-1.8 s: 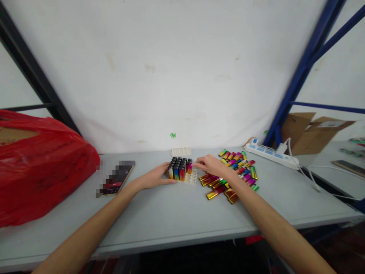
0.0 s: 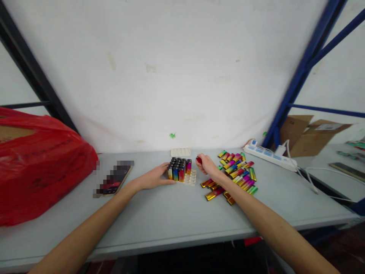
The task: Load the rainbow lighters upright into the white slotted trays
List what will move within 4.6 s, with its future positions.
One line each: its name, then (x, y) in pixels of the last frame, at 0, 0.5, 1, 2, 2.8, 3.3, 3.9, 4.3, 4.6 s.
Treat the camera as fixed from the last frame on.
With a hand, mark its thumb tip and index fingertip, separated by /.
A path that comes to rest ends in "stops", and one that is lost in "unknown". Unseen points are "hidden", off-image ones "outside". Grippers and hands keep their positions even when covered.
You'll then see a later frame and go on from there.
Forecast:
red and gold lighter: (199, 161) (198, 157) (192, 168) (188, 171) (188, 171) (188, 171) (188, 171) (188, 171) hidden
green and gold lighter: hidden hidden hidden hidden (204, 157) (199, 155) (196, 160) (193, 165) (189, 172)
right hand: (196, 155)/(201, 164) (195, 151)/(193, 160) (187, 167)/(192, 168) (208, 164)/(206, 167) (197, 156)/(203, 159) (192, 153)/(198, 162) (188, 158)/(195, 166) (188, 163)/(193, 168) (187, 173)/(194, 177)

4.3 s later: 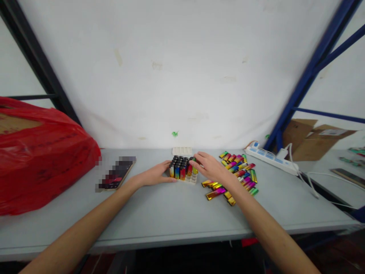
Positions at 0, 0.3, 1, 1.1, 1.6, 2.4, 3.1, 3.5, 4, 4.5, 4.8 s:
green and gold lighter: (195, 164) (191, 171) (189, 172) (189, 172) (189, 172) (189, 172) (189, 172) (189, 172) (189, 172) (189, 172) hidden
green and gold lighter: hidden hidden hidden hidden hidden (226, 162) (201, 154) (200, 160) (198, 159) (192, 168) (189, 173)
right hand: (190, 162)/(195, 167) (188, 171)/(195, 175) (200, 154)/(203, 160) (208, 152)/(210, 151) (215, 160)/(220, 156) (227, 158)/(226, 157) (196, 155)/(199, 160) (192, 159)/(201, 167) (191, 157)/(196, 164) (186, 167)/(190, 166) (186, 175)/(186, 169)

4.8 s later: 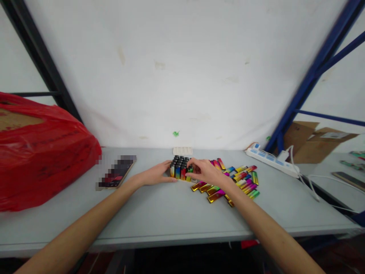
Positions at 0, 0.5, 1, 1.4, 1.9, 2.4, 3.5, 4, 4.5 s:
green and gold lighter: (206, 165) (206, 165) (204, 163) (199, 162) (201, 155) (206, 157) (197, 164) stops
right hand: (186, 175)/(187, 169) (201, 154)/(200, 155) (201, 165)/(204, 160) (200, 165)/(196, 160) (196, 158)/(196, 155) (198, 153)/(206, 163) (192, 163)/(200, 169) (193, 167)/(202, 171) (193, 172)/(199, 172)

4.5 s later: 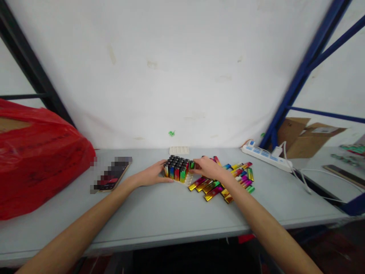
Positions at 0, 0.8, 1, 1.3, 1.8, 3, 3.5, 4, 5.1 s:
magenta and gold lighter: (197, 183) (193, 164) (196, 160) (197, 157) (200, 156) (191, 166) stops
silver and gold lighter: hidden hidden hidden hidden hidden hidden (203, 178) (197, 182) (197, 156)
right hand: (189, 171)/(195, 171) (196, 165)/(196, 166) (194, 156)/(197, 158) (196, 148)/(196, 152) (191, 153)/(200, 163) (186, 168)/(194, 173) (201, 190)/(199, 184) (199, 184)/(199, 181) (193, 157)/(197, 165)

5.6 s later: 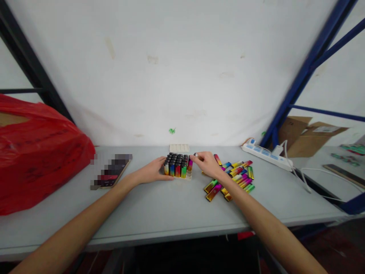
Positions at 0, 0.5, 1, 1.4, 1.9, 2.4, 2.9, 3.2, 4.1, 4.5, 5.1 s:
silver and gold lighter: (199, 157) (197, 159) (192, 168) stops
blue and gold lighter: (226, 165) (226, 165) (226, 165) (226, 165) (226, 165) (226, 165) (225, 163) (220, 147) (203, 151) (201, 156) (197, 156)
right hand: (189, 156)/(201, 163) (191, 156)/(198, 164) (188, 166)/(197, 171) (187, 170)/(196, 172) (210, 149)/(211, 155) (219, 154)/(221, 156) (221, 161)/(223, 159) (217, 148)/(218, 150) (196, 149)/(201, 158) (194, 155)/(198, 162) (189, 157)/(196, 162)

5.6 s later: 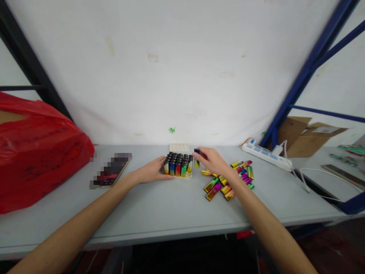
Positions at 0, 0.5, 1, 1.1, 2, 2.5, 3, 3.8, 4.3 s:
blue and gold lighter: (197, 158) (190, 167) (190, 168) (190, 168) (190, 168) (190, 168) (190, 168) (190, 168) hidden
red and gold lighter: hidden hidden hidden hidden (216, 158) (212, 145) (206, 153) (195, 161) (190, 169)
right hand: (192, 153)/(201, 161) (184, 169)/(196, 173) (187, 168)/(197, 172) (192, 158)/(201, 167) (215, 154)/(217, 155) (208, 143)/(208, 147) (198, 151)/(205, 159) (191, 156)/(196, 163) (188, 167)/(188, 164)

